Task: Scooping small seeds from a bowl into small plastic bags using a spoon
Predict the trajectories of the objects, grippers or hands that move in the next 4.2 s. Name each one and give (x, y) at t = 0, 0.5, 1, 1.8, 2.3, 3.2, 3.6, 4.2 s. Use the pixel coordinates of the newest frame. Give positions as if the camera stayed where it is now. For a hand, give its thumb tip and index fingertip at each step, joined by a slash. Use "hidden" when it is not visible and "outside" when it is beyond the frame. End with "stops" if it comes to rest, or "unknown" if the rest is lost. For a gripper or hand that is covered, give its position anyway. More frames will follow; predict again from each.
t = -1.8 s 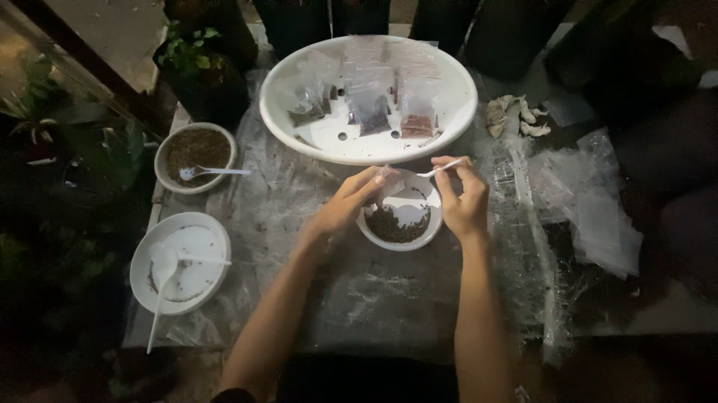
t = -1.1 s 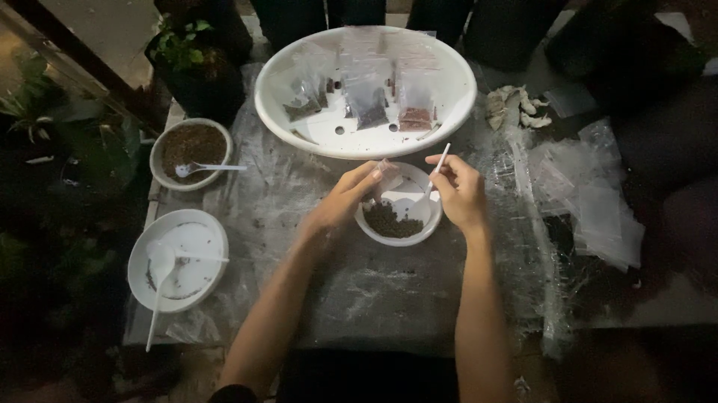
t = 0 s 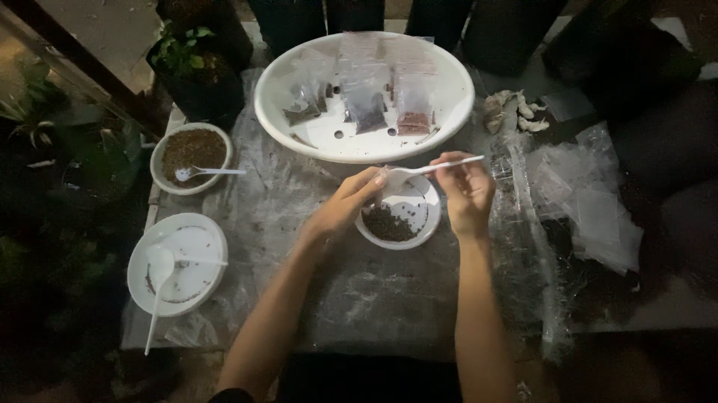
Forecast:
white plastic spoon: (432, 168) (462, 154) (454, 160) (425, 187) (434, 181) (433, 166) (442, 166) (423, 188)
small clear plastic bag: (381, 185) (362, 173) (340, 168) (371, 179) (375, 182) (377, 182) (350, 170) (375, 180)
left hand: (384, 176)/(396, 184) (342, 161)/(373, 151) (316, 148)/(356, 139) (365, 167)/(388, 162) (374, 169)/(390, 161) (378, 174)/(392, 168) (327, 153)/(365, 144) (364, 166)/(391, 168)
right hand: (437, 167)/(441, 158) (480, 156)/(490, 148) (469, 158)/(475, 151) (430, 181)/(428, 168) (443, 170)/(445, 160) (439, 166)/(445, 158) (452, 162)/(457, 159) (445, 161)/(452, 157)

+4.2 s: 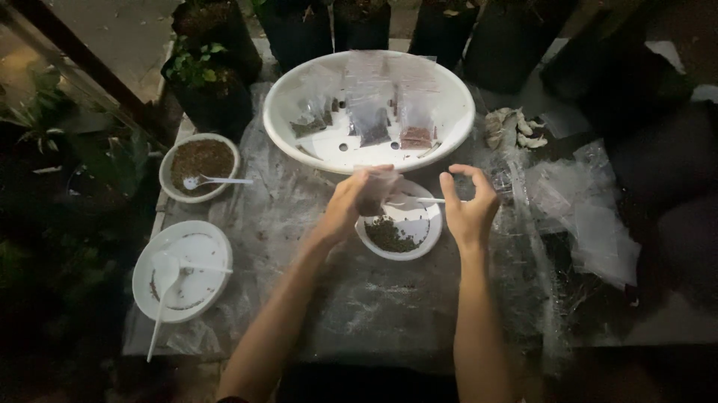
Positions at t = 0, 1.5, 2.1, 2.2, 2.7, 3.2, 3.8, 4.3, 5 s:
small clear plastic bag: (378, 191) (390, 210) (401, 209) (392, 210) (314, 112) (317, 119) stops
small clear plastic bag: hidden hidden hidden hidden hidden hidden hidden (589, 235) (405, 176)
left hand: (368, 178)/(394, 180) (392, 197)/(401, 197) (398, 205)/(407, 192) (396, 203)/(404, 192) (313, 95)/(311, 98) (314, 105)/(300, 76) (372, 173)/(363, 151) (376, 174)/(369, 156) (371, 170)/(389, 152)
right hand: (446, 174)/(452, 171) (401, 197)/(405, 199) (424, 188)/(425, 190) (424, 189)/(424, 188) (431, 185)/(431, 186) (436, 183)/(436, 186) (529, 187)/(558, 184) (609, 251)/(614, 243) (422, 189)/(424, 188)

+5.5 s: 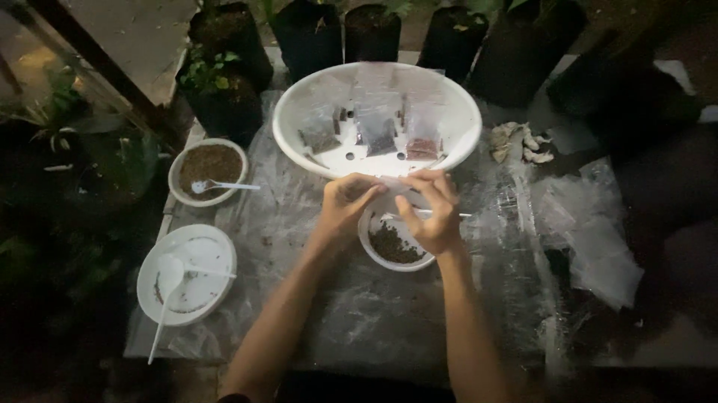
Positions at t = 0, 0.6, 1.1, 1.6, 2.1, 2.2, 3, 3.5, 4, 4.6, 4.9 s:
small clear plastic bag: (390, 193) (384, 206) (388, 210) (388, 210) (387, 215) (386, 214) (392, 224) (391, 220) (390, 210) (367, 195) (362, 192)
left hand: (387, 190)/(385, 184) (385, 203)/(381, 197) (390, 216)/(383, 203) (396, 208)/(399, 192) (394, 214)/(402, 193) (393, 213)/(400, 196) (401, 227)/(406, 208) (397, 221)/(399, 205) (395, 221)/(398, 196) (358, 175)/(380, 174) (349, 166)/(376, 168)
right hand: (401, 195)/(402, 182) (387, 204)/(391, 204) (396, 207)/(397, 212) (384, 214)/(390, 208) (382, 223)/(386, 221) (385, 223)/(385, 212) (388, 249)/(390, 237) (384, 242)/(379, 221) (414, 222)/(407, 211) (435, 223)/(440, 213) (433, 205)/(441, 192)

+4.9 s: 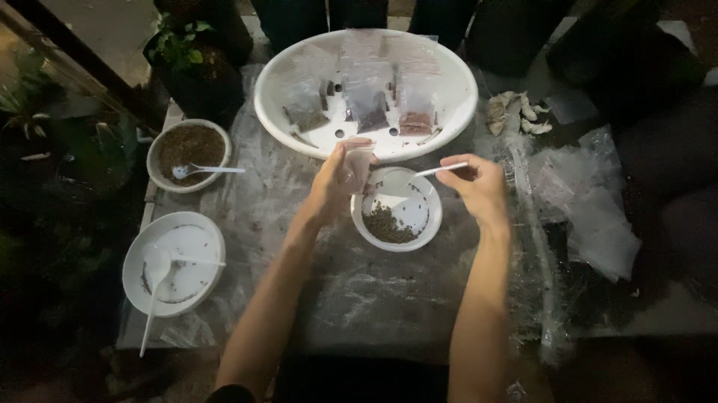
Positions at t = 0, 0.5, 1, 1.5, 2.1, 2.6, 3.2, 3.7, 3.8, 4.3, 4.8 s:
white plastic spoon: (427, 172) (436, 171) (410, 189) (442, 176) (429, 168) (419, 174) (440, 156) (450, 180) (448, 185) (426, 198) (455, 172)
small clear plastic bag: (358, 168) (372, 171) (384, 180) (384, 183) (390, 182) (391, 184) (388, 174) (381, 176) (382, 176) (384, 180) (388, 182)
left hand: (342, 140)/(372, 141) (370, 160)/(383, 153) (384, 180)/(391, 166) (388, 179)/(394, 171) (399, 185)/(400, 174) (397, 186)/(399, 175) (388, 176)/(394, 163) (383, 174)/(391, 159) (386, 176)/(394, 161) (385, 179)/(393, 165) (392, 184)/(396, 172)
right hand: (434, 178)/(442, 165) (460, 157)/(456, 149) (421, 171)/(417, 163) (466, 158)/(464, 149) (445, 155)/(446, 146) (412, 175)/(413, 171) (456, 151)/(462, 143) (461, 167)/(460, 151) (454, 171)/(452, 155) (428, 183)/(427, 169) (470, 158)/(476, 147)

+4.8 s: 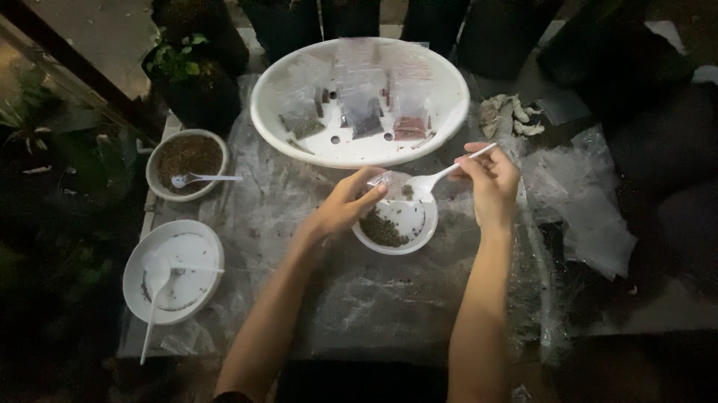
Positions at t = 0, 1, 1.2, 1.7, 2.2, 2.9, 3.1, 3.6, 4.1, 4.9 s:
white plastic spoon: (445, 172) (413, 169) (431, 161) (447, 172) (419, 174) (396, 194) (402, 195) (445, 169) (433, 163) (440, 155)
small clear plastic bag: (383, 185) (378, 181) (377, 179) (374, 175) (373, 175) (356, 170) (368, 175) (381, 181) (382, 181) (376, 175)
left hand: (387, 187)/(390, 175) (383, 183)/(388, 174) (385, 180)/(390, 170) (382, 175)/(388, 164) (378, 175)/(385, 164) (340, 160)/(367, 152) (359, 169)/(377, 160) (383, 183)/(389, 170) (386, 184)/(391, 175) (377, 175)/(389, 168)
right hand: (463, 160)/(468, 149) (416, 168)/(419, 163) (453, 155)/(457, 149) (462, 161)/(466, 156) (424, 170)/(426, 164) (394, 187)/(399, 179) (411, 180)/(408, 171) (463, 157)/(468, 150) (448, 155)/(454, 147) (464, 151)/(471, 145)

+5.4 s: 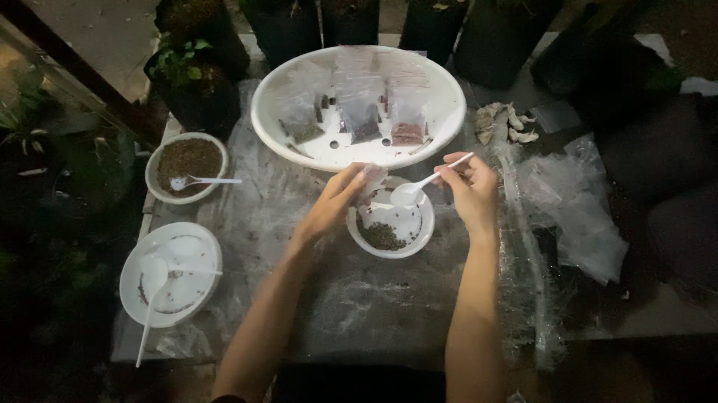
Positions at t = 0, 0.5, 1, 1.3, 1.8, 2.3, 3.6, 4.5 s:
white plastic spoon: (429, 179) (428, 177) (433, 188) (423, 200) (418, 197) (401, 189) (441, 185) (424, 196)
small clear plastic bag: (371, 180) (370, 179) (366, 175) (361, 177) (343, 183) (351, 183) (370, 195) (361, 190)
left hand: (363, 174)/(379, 170) (362, 173)/(380, 167) (362, 169)/(379, 163) (356, 168)/(371, 162) (337, 182)/(350, 165) (348, 185)/(352, 164) (374, 199)/(374, 184) (367, 193)/(367, 173)
right hand: (442, 170)/(446, 161) (444, 168)/(444, 163) (451, 178)/(450, 174) (448, 196)/(448, 193) (442, 193)/(443, 189) (412, 188)/(413, 186) (463, 182)/(468, 179) (445, 190)/(445, 188)

